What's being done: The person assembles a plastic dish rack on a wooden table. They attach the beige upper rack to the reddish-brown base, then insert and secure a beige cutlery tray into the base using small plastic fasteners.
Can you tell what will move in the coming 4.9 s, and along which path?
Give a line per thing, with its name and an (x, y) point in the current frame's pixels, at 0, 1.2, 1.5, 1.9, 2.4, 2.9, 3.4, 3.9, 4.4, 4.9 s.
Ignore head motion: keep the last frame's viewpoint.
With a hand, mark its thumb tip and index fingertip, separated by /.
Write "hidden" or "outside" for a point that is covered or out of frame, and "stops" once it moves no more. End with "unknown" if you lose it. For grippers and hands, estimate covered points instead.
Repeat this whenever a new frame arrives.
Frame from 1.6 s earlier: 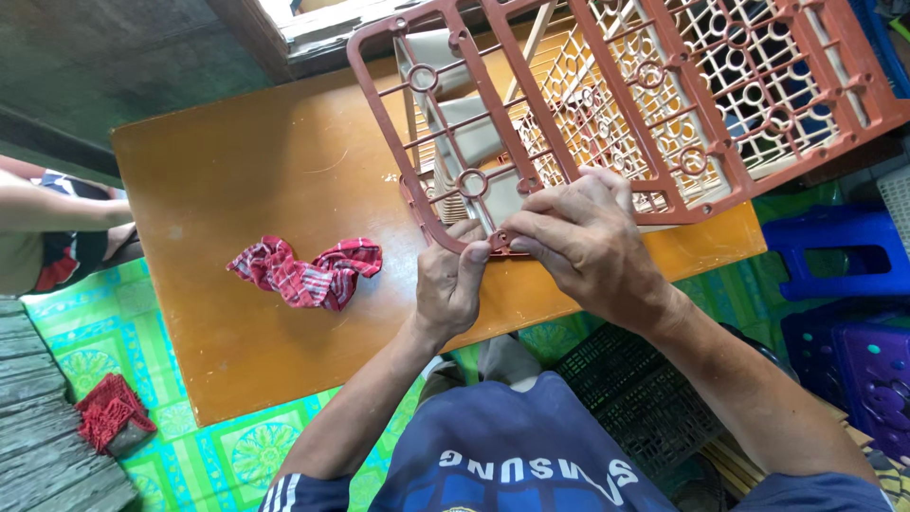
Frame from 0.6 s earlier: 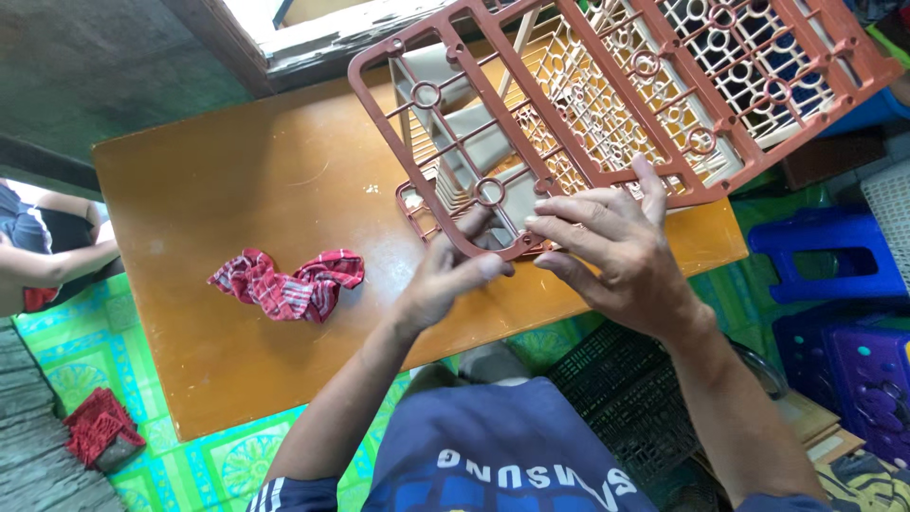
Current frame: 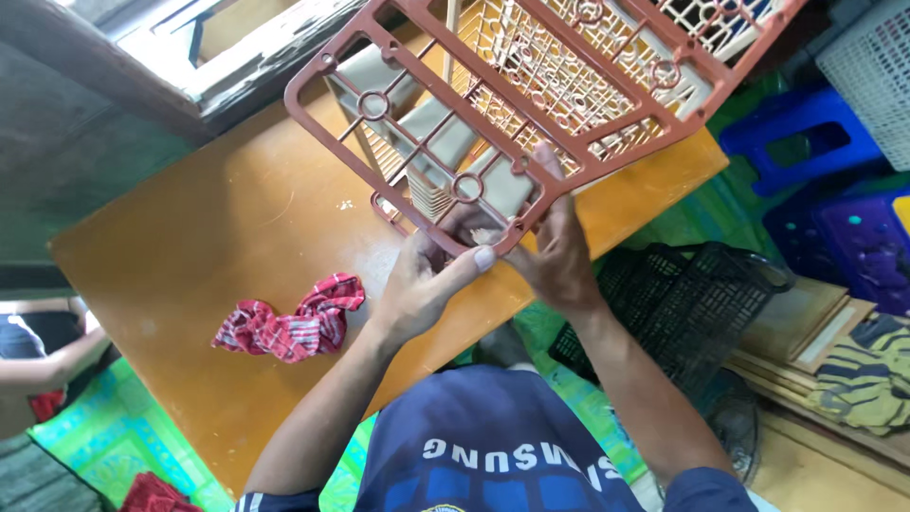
reddish-brown and beige plastic dish rack: (547, 92) (576, 94) (590, 103) (589, 104) (601, 95) (611, 93) (581, 96) (546, 106) (542, 113) (541, 121)
left hand: (492, 256)/(496, 213) (504, 234)/(513, 185) (548, 254)/(540, 200) (549, 256)/(538, 206) (568, 238)/(570, 209) (559, 242)/(570, 203) (543, 242)/(538, 211) (502, 263)/(479, 255) (502, 251)/(494, 230) (509, 251)/(507, 234)
right hand: (489, 247)/(540, 160) (522, 237)/(539, 194) (517, 225)/(557, 165) (520, 230)/(552, 172) (546, 232)/(551, 193) (582, 218)/(573, 192) (584, 204)/(569, 193) (549, 214)/(538, 209) (536, 220)/(522, 224) (527, 232)/(516, 224)

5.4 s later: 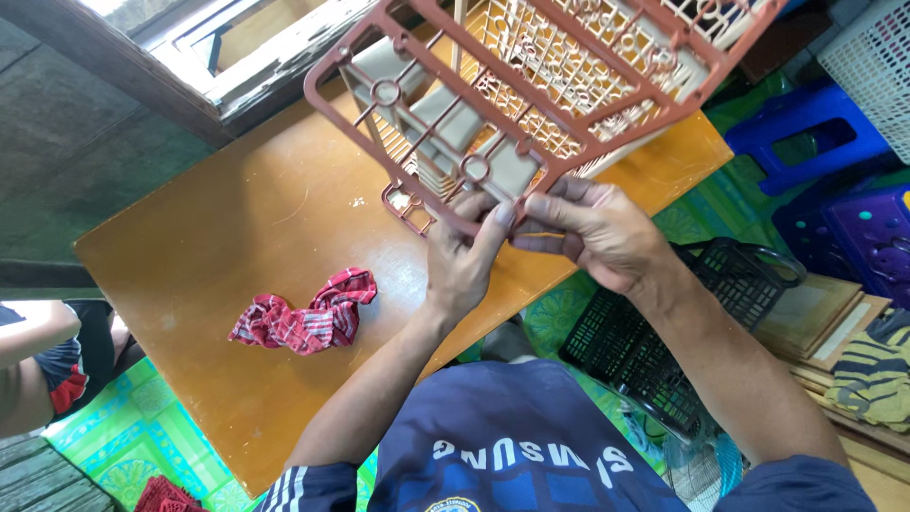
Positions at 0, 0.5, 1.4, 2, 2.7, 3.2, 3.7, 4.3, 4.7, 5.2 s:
reddish-brown and beige plastic dish rack: (543, 88) (549, 84) (544, 83) (552, 83) (548, 84) (549, 82) (559, 68) (575, 70) (584, 80) (580, 84)
left hand: (504, 212)/(513, 209) (502, 217)/(516, 210) (503, 237)/(507, 226) (501, 198)/(524, 204) (488, 167)/(491, 197) (475, 168)/(492, 180) (471, 172)/(488, 191) (495, 208)/(503, 167) (496, 174)/(488, 148) (492, 176)/(485, 151)
right hand: (542, 199)/(527, 201) (548, 195)/(528, 188) (540, 201)/(522, 201) (545, 200)/(519, 197) (521, 179)/(496, 182) (515, 184)/(498, 183) (513, 196)/(498, 191) (486, 190)/(500, 183) (484, 181)/(497, 170) (487, 180)/(496, 170)

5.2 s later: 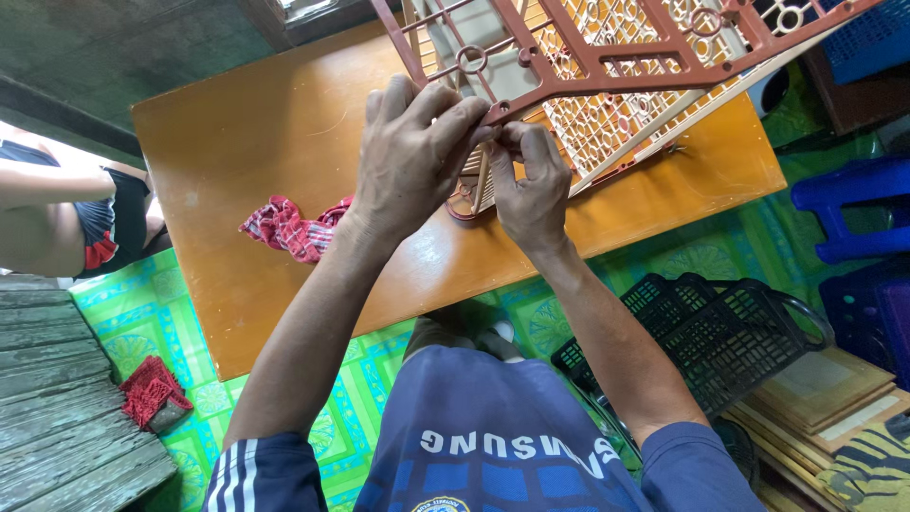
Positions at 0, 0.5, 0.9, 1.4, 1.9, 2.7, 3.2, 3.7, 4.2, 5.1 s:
reddish-brown and beige plastic dish rack: (604, 60) (609, 55) (603, 57) (605, 54) (592, 55) (607, 50) (612, 45) (615, 48) (611, 44) (595, 38)
left hand: (485, 135)/(483, 105) (497, 145)/(486, 120) (491, 151)/(483, 124) (493, 161)/(482, 132) (480, 150)/(474, 132) (484, 150)/(479, 130) (484, 149)/(477, 131) (481, 158)/(471, 139) (482, 166)/(470, 142) (447, 174)/(459, 166)
right hand: (488, 143)/(500, 135) (491, 157)/(496, 145) (492, 147)/(501, 146) (492, 153)/(501, 151) (490, 152)/(496, 147) (481, 159)/(492, 154) (465, 134)/(499, 78) (465, 140)/(508, 72) (459, 147)/(495, 85) (542, 194)/(551, 149)

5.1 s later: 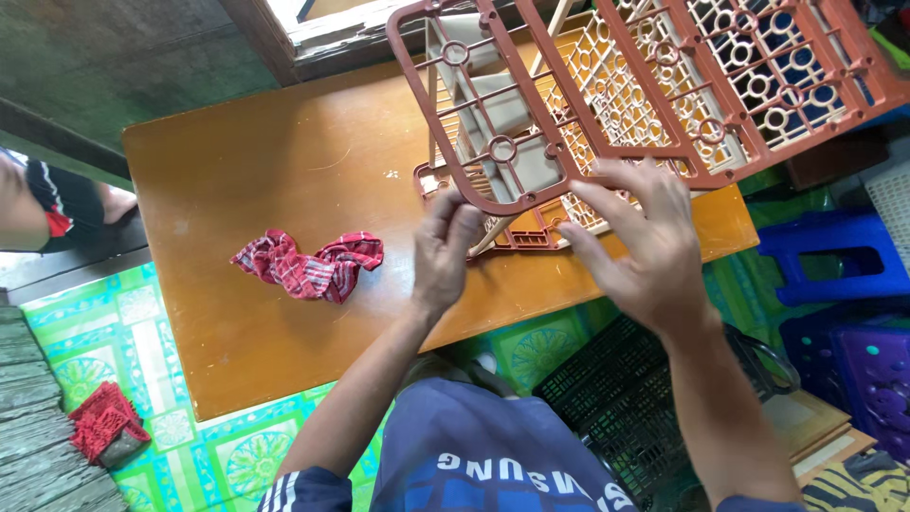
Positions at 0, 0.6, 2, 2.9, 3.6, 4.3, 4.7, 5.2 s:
reddish-brown and beige plastic dish rack: (626, 102) (625, 116) (623, 115) (621, 134) (624, 131) (627, 132) (635, 124) (654, 88)
left hand: (475, 206)/(483, 199) (521, 220)/(535, 204) (527, 209)/(530, 190) (490, 208)/(524, 215) (522, 222)/(525, 207) (518, 219)/(525, 229) (521, 235)/(534, 220) (445, 79)/(435, 32)
right hand: (570, 232)/(584, 192) (549, 216)/(567, 167) (543, 202)/(541, 174) (538, 214)/(535, 189) (537, 201)/(535, 180) (535, 223)/(531, 199) (549, 227)/(539, 200) (497, 17)/outside

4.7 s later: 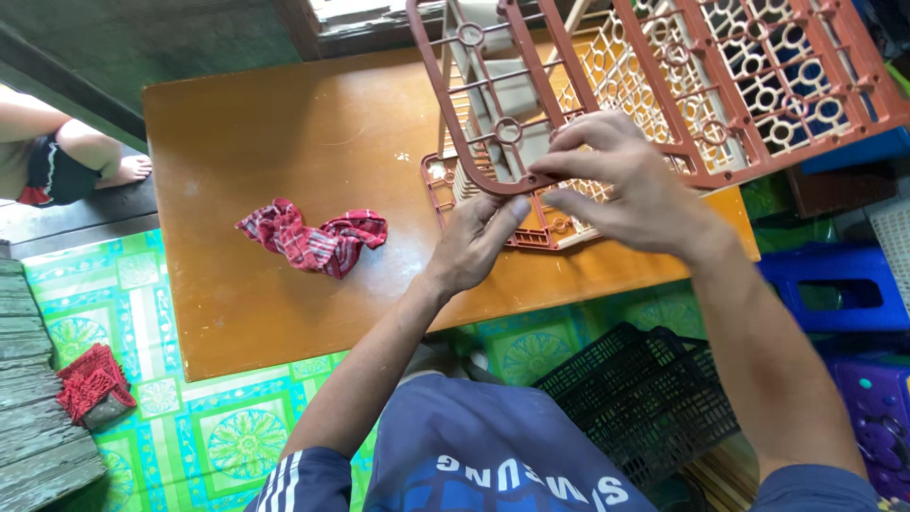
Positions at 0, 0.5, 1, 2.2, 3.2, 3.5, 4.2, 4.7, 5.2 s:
reddish-brown and beige plastic dish rack: (640, 102) (660, 77) (651, 51) (631, 99) (632, 107) (633, 99) (639, 93) (631, 115) (614, 132)
left hand: (519, 205)/(533, 196) (463, 49)/(458, 2) (493, 8)/outside (549, 207)/(549, 172) (542, 193)/(552, 198) (531, 189)/(551, 186) (534, 189)/(553, 185) (533, 192)/(559, 178) (519, 223)/(518, 179)
right hand: (548, 194)/(541, 167) outside outside (548, 88)/(543, 76) (568, 65)/(558, 52) (582, 57)/(570, 41) (580, 60)/(573, 43) (597, 57)/(585, 59) (575, 221)/(615, 193)

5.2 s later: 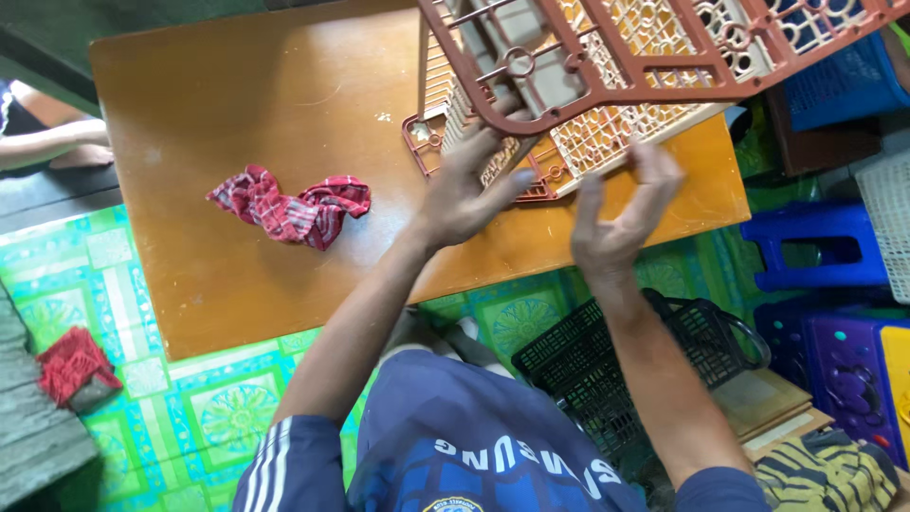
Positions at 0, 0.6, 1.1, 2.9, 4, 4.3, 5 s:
reddish-brown and beige plastic dish rack: (626, 71) (616, 99) (594, 70) (557, 45) (493, 45) (489, 59) (485, 68)
left hand: (522, 175)/(521, 127) (473, 73)/(472, 53) outside outside (643, 116)/(651, 123) (648, 138)/(621, 182) (707, 182)/(666, 135)
right hand: (581, 172)/(624, 140) (553, 183)/(564, 174) (710, 98)/(728, 66) (746, 155)/(768, 122) (685, 177)/(692, 150) (688, 179)/(690, 154) (714, 148)/(702, 130)

